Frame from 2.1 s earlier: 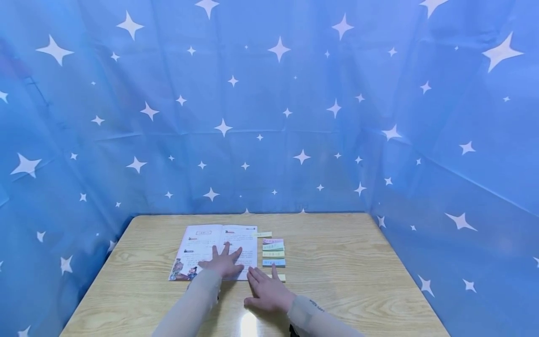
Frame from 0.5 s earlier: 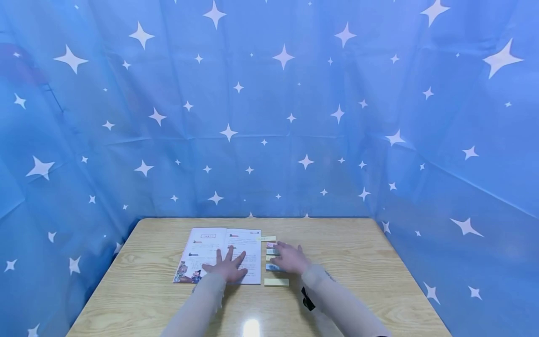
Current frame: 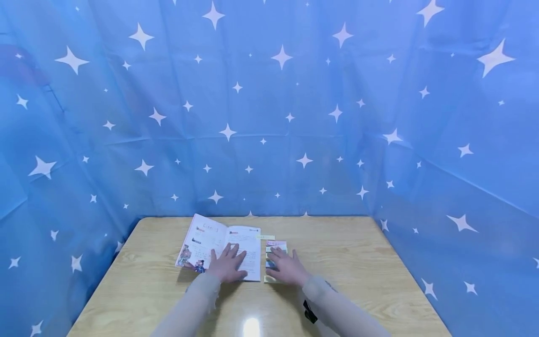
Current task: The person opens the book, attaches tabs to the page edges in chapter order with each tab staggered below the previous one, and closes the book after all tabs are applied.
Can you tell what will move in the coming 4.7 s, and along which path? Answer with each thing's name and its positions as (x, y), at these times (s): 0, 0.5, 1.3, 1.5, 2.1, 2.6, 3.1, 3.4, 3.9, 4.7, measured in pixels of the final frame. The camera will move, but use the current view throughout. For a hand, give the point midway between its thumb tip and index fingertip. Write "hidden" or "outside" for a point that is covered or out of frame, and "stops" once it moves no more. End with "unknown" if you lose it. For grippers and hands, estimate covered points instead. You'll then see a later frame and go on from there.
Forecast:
left hand: (253, 263) (249, 269) (248, 268) (247, 271) (248, 273) (247, 250) (232, 254) (228, 262) (238, 260) (232, 245)
right hand: (273, 264) (270, 271) (270, 275) (270, 275) (271, 276) (261, 278) (255, 284) (254, 287) (250, 285) (249, 288)

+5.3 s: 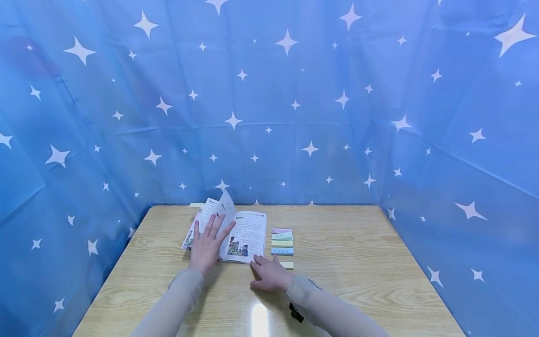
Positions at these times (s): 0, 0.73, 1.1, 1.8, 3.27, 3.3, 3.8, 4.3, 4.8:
left hand: (230, 234) (243, 243) (244, 246) unknown
right hand: (256, 275) (256, 275) (257, 274) (248, 272) (248, 271) (248, 271) (240, 268) (232, 263) (230, 261)

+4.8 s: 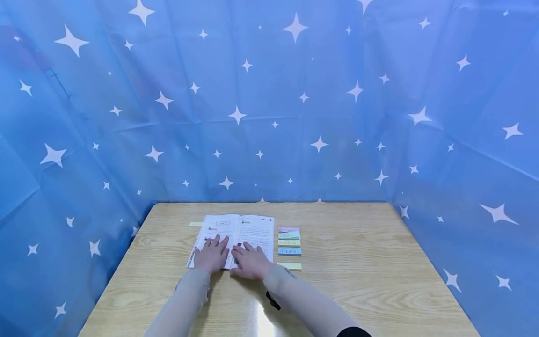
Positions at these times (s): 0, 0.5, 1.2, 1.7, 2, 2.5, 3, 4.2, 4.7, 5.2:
right hand: (236, 262) (235, 258) (235, 245) unknown

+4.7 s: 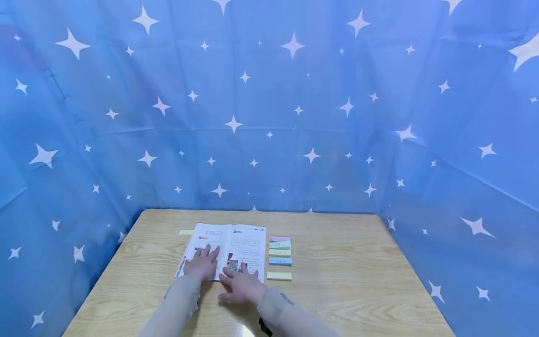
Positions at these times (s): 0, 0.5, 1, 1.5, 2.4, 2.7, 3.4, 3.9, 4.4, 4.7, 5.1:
pink sticky note pad: (280, 239) (280, 239) (280, 239) (280, 239) (280, 239) (282, 236) (282, 235) (283, 236) (284, 236) (287, 233) (285, 227)
right hand: (224, 288) (233, 279) (273, 248) (281, 246) (284, 246) (286, 244) (293, 235) (293, 238) (294, 240) (297, 236) (296, 231)

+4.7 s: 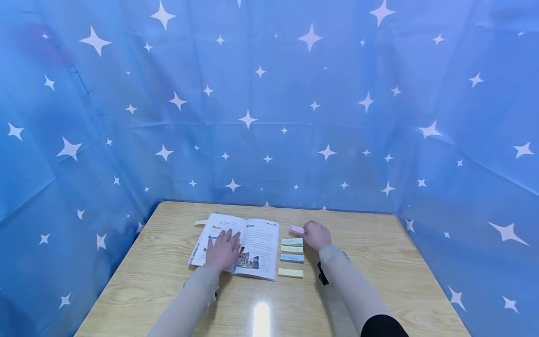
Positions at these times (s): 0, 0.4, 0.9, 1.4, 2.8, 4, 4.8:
pink sticky note pad: (299, 230) (298, 224) (292, 222) (280, 226) (277, 230) (281, 251) (292, 283)
pink labeled sticky tab: hidden hidden hidden hidden (279, 229) (294, 229) (296, 230)
left hand: (246, 239) (248, 233) (258, 230) (271, 228) (278, 233) (279, 255) (288, 288)
right hand: (309, 234) (308, 229) (303, 226) (292, 229) (292, 233) (308, 233) (307, 234)

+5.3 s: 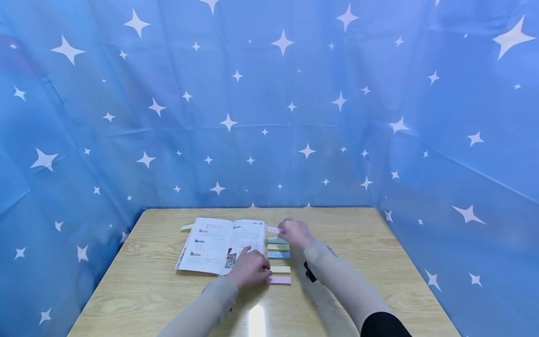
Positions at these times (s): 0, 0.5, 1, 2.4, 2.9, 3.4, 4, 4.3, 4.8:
pink labeled sticky tab: (274, 230) (271, 236) (268, 241) (266, 237) stops
left hand: (276, 275) (266, 261) (262, 250) (267, 245) stops
right hand: (285, 233) (282, 239) (283, 244) (280, 239) (280, 238) (279, 238) (283, 238) (286, 239) (268, 265)

